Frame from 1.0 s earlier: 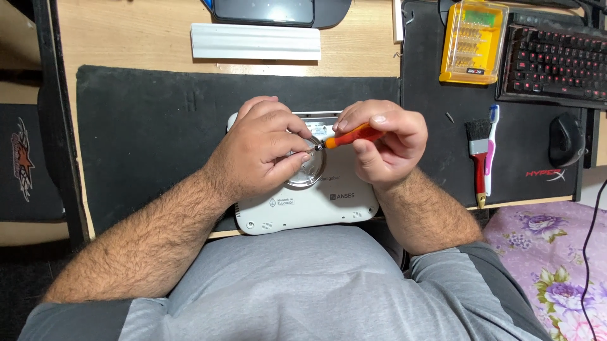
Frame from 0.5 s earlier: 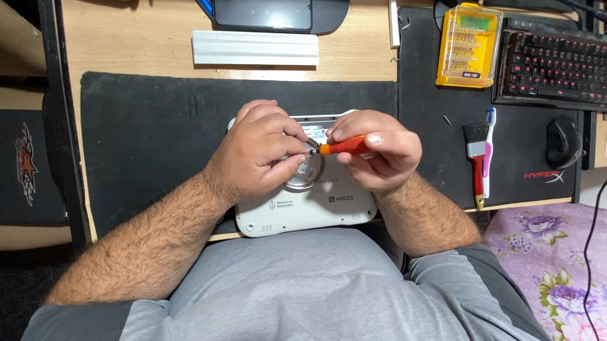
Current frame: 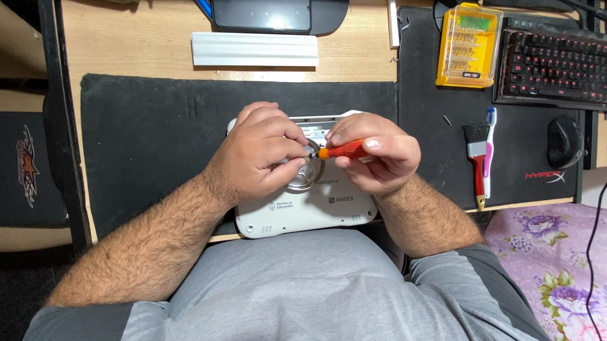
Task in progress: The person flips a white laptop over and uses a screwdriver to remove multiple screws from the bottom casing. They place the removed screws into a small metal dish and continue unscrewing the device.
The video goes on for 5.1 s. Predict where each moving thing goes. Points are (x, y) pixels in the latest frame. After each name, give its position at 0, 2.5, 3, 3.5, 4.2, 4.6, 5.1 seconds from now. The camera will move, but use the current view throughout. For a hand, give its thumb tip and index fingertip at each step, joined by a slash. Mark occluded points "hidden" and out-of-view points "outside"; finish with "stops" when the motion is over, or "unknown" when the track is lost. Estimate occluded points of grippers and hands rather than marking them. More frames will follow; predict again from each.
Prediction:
orange-handled screwdriver: (345, 150) (295, 244) (286, 245) (283, 257) (283, 250) (282, 253) (282, 246)
right hand: (339, 160)/(365, 147) (293, 256)/(289, 253) (280, 255)/(281, 250) (289, 267)/(285, 264) (291, 259)/(289, 253) (286, 257)/(285, 259) (286, 253)/(287, 252)

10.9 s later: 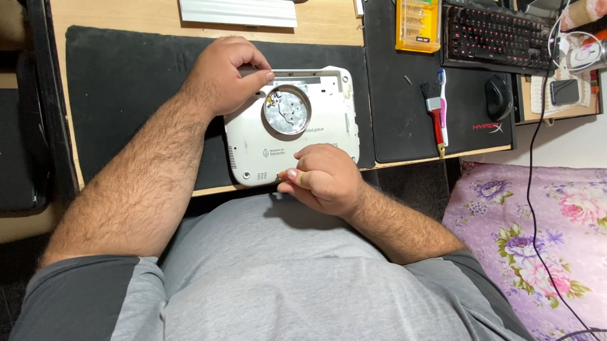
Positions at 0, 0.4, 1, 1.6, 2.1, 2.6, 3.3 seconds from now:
orange-handled screwdriver: (285, 175) (285, 177) (285, 176) (329, 135) (330, 58) (328, 75) (326, 74)
left hand: (271, 74)/(266, 74) (271, 74)/(267, 74) (263, 52)/(264, 63) (268, 68)/(265, 64) (286, 133)/(286, 78) (287, 147)/(290, 79) (295, 141)/(294, 83)
right hand: (282, 187)/(294, 179) (288, 182)/(292, 176) (286, 181)/(290, 176) (332, 145)/(340, 129) (333, 63)/(345, 39) (326, 91)/(334, 63) (326, 85)/(334, 60)

